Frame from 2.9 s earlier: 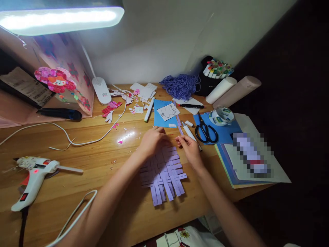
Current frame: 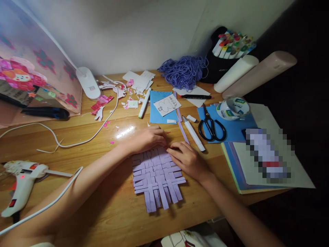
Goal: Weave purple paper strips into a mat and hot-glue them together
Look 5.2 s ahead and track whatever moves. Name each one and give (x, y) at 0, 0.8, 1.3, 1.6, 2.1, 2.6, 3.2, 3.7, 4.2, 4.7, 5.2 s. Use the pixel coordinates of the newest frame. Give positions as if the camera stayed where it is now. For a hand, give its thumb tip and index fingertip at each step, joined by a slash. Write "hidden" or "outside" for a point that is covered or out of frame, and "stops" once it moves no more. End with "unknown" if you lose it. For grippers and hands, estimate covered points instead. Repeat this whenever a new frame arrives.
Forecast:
left hand: (165, 144)/(168, 146) (160, 146)/(164, 148) (155, 145)/(162, 149) (153, 146)/(160, 149) (154, 146)/(160, 149) (154, 147)/(159, 148) (162, 144)/(163, 144) (165, 142)/(165, 145) (164, 144)/(165, 144) (158, 145)/(162, 144) (164, 174)/(170, 160)
right hand: (172, 153)/(165, 151) (172, 153)/(164, 149) (172, 153)/(164, 148) (172, 154)/(164, 149) (170, 155)/(162, 149) (169, 154)/(162, 149) (167, 155)/(161, 150) (167, 156)/(160, 152) (169, 151)/(163, 149) (162, 146)/(158, 146) (161, 143)/(161, 145)

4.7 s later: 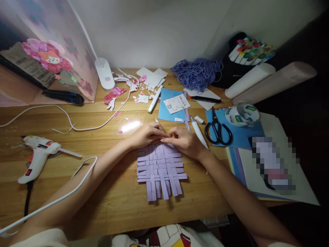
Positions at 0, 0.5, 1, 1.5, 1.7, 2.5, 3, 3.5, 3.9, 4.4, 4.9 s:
left hand: (164, 139)/(169, 139) (168, 166)/(174, 154) (173, 177)/(175, 154) stops
right hand: (168, 141)/(164, 141) (168, 138)/(166, 140) (167, 139)/(165, 142) (169, 141)/(165, 143) (169, 143)/(163, 143) (169, 141)/(166, 139) (167, 142)/(165, 141) (162, 139)/(166, 140) (162, 139)/(164, 142) (162, 140)/(164, 144) (161, 142)/(164, 145)

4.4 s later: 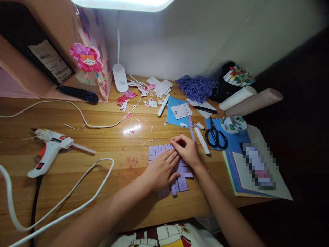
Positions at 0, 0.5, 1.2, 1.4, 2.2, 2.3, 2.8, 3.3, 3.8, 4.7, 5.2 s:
right hand: (172, 141)/(174, 144) (171, 142)/(174, 145) (166, 140)/(168, 138) (167, 139)/(168, 141) (168, 141)/(168, 142) (166, 141)/(168, 139) (166, 139)/(164, 142) (168, 140)/(165, 142) (166, 141)/(164, 141) (167, 141)/(167, 143) (169, 141)/(170, 143)

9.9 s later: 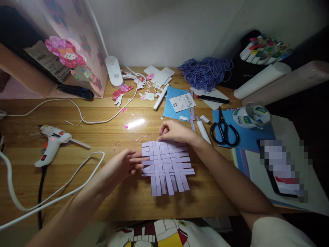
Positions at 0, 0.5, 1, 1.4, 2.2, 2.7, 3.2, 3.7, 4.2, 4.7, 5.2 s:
black scissors: (224, 129) (224, 129) (224, 129) (224, 129) (224, 129) (224, 129) (224, 129) (224, 129) (222, 127) (229, 148) (202, 151)
left hand: (138, 152)/(145, 155) (145, 144)/(147, 147) (146, 142)/(147, 144) (154, 139)/(146, 146) (167, 158)/(172, 146) (168, 159)/(171, 147) (165, 143)/(165, 130) (172, 138)/(173, 137) stops
right hand: (159, 140)/(161, 135) (160, 141)/(161, 135) (159, 140)/(161, 135) (158, 140)/(161, 135) (164, 137)/(159, 137) (166, 137)/(161, 137) (171, 139)/(159, 139) (185, 136)/(178, 130) (221, 135)/(226, 131) (220, 148)/(226, 150) (197, 164)/(207, 153)

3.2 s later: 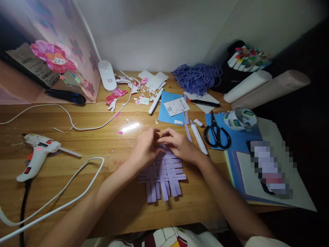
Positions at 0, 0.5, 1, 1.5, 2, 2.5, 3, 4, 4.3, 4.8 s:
black scissors: (216, 132) (216, 132) (215, 130) (222, 152) (197, 155) (187, 152) (185, 151) (182, 146) (183, 146) (197, 140)
left hand: (161, 148)/(161, 135) (168, 143)/(168, 142) (168, 139)/(169, 141) (167, 142)/(168, 144) (167, 141)/(167, 143) (167, 140)/(168, 143) (167, 141)/(168, 144) (168, 141)/(169, 142) (168, 140)/(169, 141) (152, 130)/(156, 124)
right hand: (166, 144)/(155, 144) (181, 141)/(173, 135) (214, 138)/(219, 134) (214, 152)/(219, 154) (193, 168)/(202, 157) (181, 163)/(188, 149) (181, 158)/(188, 147) (181, 153)/(185, 140) (184, 148)/(186, 141) (194, 143)/(202, 142)

